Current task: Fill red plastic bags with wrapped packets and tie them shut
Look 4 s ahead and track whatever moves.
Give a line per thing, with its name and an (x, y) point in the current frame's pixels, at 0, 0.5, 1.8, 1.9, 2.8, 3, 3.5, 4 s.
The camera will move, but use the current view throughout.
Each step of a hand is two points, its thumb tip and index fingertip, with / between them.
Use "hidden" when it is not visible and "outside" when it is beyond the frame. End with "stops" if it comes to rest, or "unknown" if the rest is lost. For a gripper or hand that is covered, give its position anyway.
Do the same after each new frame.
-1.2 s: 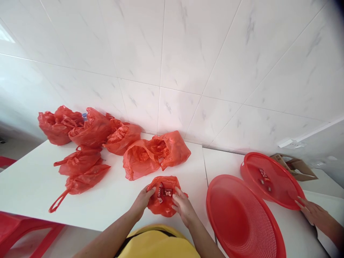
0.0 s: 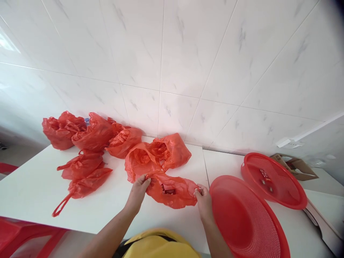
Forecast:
red plastic bag: (172, 191) (172, 187) (171, 209) (169, 209) (174, 205) (174, 207) (175, 205) (172, 203)
bunch of small wrapped packets: (168, 189) (165, 181) hidden hidden hidden hidden hidden hidden
left hand: (153, 178)/(154, 179) (149, 172)/(149, 173) (167, 183)/(172, 177) (168, 184)/(173, 177) (169, 194)/(178, 185) (168, 191)/(171, 196) (167, 186)/(165, 190) (170, 193)/(166, 194)
right hand: (196, 189)/(197, 185) (204, 194)/(203, 194) (182, 188)/(173, 177) (172, 193)/(171, 176) (177, 182)/(176, 190) (179, 182)/(174, 189) (179, 189)/(169, 193) (180, 191)/(174, 183)

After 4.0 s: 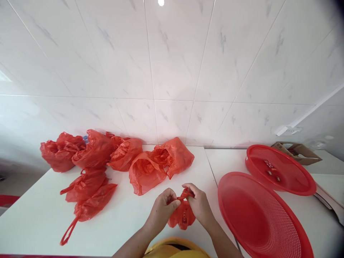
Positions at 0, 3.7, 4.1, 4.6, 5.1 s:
red plastic bag: (182, 212) (97, 182) stops
red plastic bag: hidden (161, 203) (176, 186) (185, 188) (185, 195)
left hand: (179, 201)/(175, 203) (146, 187)/(146, 191) (159, 186)/(158, 182) (163, 197)/(166, 199) (179, 210)/(187, 202)
right hand: (188, 197)/(181, 189) (175, 204)/(176, 204) (189, 194)/(190, 196) (203, 192)/(201, 199) (181, 206)/(182, 215)

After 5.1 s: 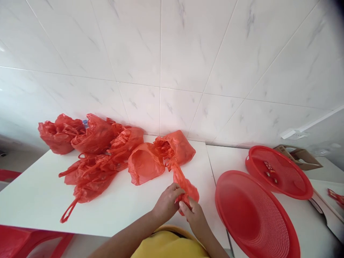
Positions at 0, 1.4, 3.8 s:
red plastic bag: (185, 189) (181, 203) (183, 188)
red plastic colander basket: (256, 216) (256, 216) (273, 224)
left hand: (178, 202)/(186, 196) (167, 198)/(164, 196) (162, 179)/(163, 177)
right hand: (181, 200)/(181, 208) (202, 208)/(197, 214) (246, 238)/(238, 229)

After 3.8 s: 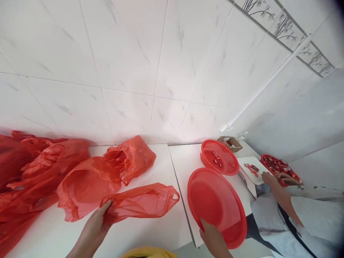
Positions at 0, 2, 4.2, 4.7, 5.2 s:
red plastic bag: (141, 202) (148, 195) (130, 204) stops
red plastic colander basket: (217, 206) (224, 172) stops
red plastic colander basket: (220, 157) (214, 151) (200, 209) stops
bunch of small wrapped packets: (216, 156) (216, 156) (216, 156) (216, 156) (182, 184)
left hand: (114, 201)/(115, 198) (122, 199)/(121, 199) (95, 215)/(95, 212) (97, 213)/(97, 211) (97, 213)/(97, 211)
right hand: (202, 227)/(197, 220) (201, 149)/(201, 151) (194, 226)/(196, 211) (195, 202)/(197, 203) (190, 193)/(188, 187)

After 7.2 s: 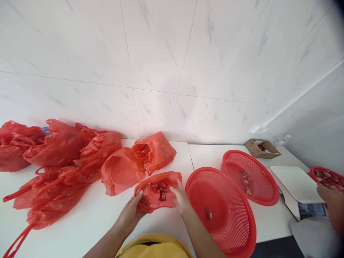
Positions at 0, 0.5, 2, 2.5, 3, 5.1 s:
red plastic bag: (158, 191) (162, 192) (159, 191) (154, 191) (151, 204) (153, 217)
bunch of small wrapped packets: (159, 190) (159, 191) (156, 194) (152, 197) hidden hidden
left hand: (145, 191)/(146, 195) (145, 190)/(146, 192) (142, 191)/(141, 190) (129, 187)/(126, 182) (127, 191)/(127, 194) (153, 201)/(158, 202)
right hand: (171, 186)/(175, 177) (210, 208)/(211, 203) (186, 199)/(187, 204) (185, 195)/(182, 194) (179, 188)/(178, 193) (162, 191)/(160, 200)

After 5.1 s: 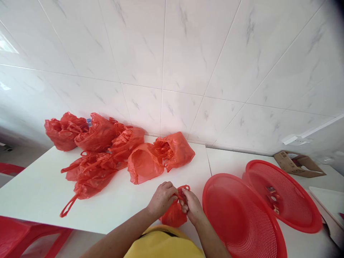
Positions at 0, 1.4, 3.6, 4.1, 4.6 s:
red plastic bag: (175, 210) (174, 203) (111, 181) stops
red plastic bag: (145, 163) (145, 163) (146, 167) (157, 190) (187, 198)
red plastic colander basket: (243, 218) (243, 218) (243, 218) (244, 219) (252, 173)
left hand: (174, 196)/(179, 197) (164, 197)/(166, 198) (138, 178)/(136, 175) (143, 199)/(147, 194) (172, 207)/(173, 195)
right hand: (183, 187)/(180, 196) (190, 189)/(187, 187) (201, 231)/(198, 226) (268, 201)/(260, 206) (218, 197)/(214, 193)

